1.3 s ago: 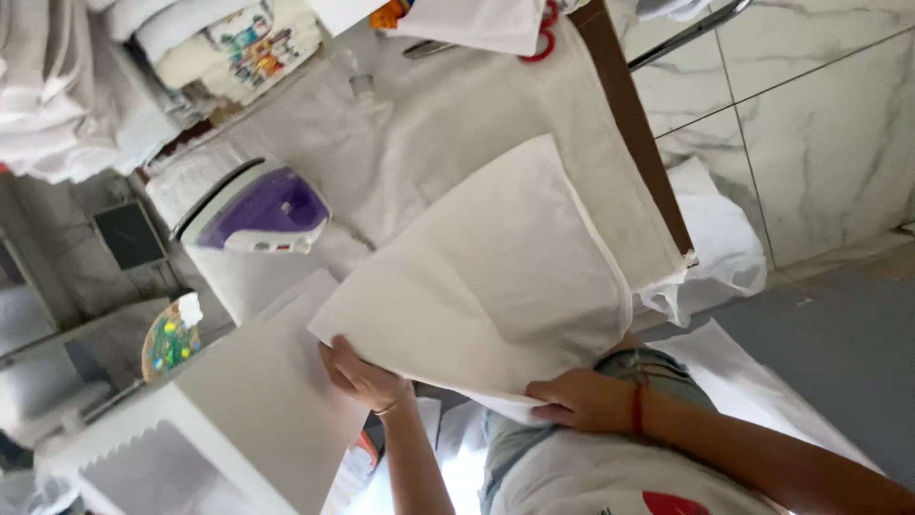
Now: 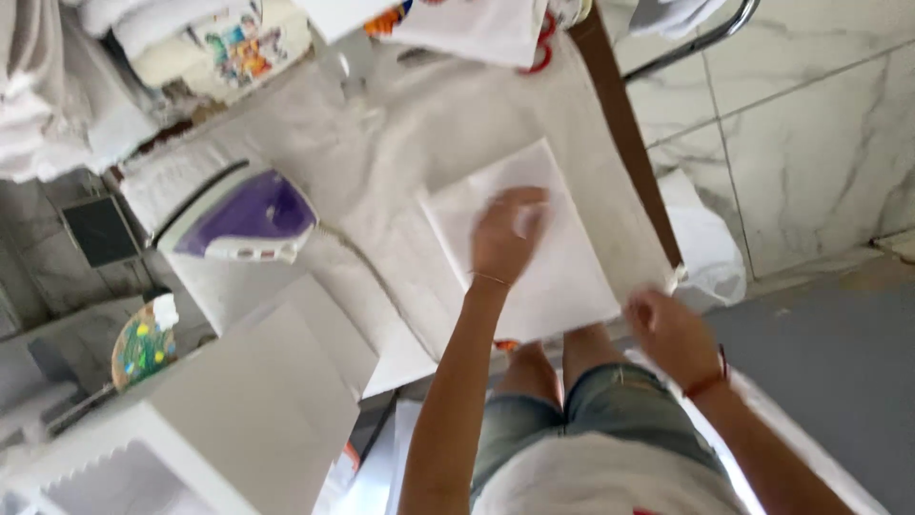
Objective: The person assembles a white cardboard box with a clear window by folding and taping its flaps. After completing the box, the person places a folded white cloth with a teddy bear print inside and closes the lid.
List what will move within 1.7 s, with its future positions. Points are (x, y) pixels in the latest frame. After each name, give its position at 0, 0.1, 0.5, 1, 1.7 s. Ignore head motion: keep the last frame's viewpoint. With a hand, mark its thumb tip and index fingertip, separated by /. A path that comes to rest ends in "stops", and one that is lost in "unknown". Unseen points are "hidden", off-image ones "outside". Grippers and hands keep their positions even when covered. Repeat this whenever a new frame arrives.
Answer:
folded white cloth with teddy bear print: (526, 250) (526, 250) (508, 253) (583, 401) (457, 262)
left hand: (536, 216)/(532, 200) (471, 222)/(463, 215) (477, 241)/(451, 226) (551, 482)/(539, 419) (391, 193)/(384, 189)
right hand: (625, 313)/(630, 308) (599, 273)/(612, 257) (532, 219)/(557, 196) (651, 403)/(624, 376) (500, 161)/(488, 153)

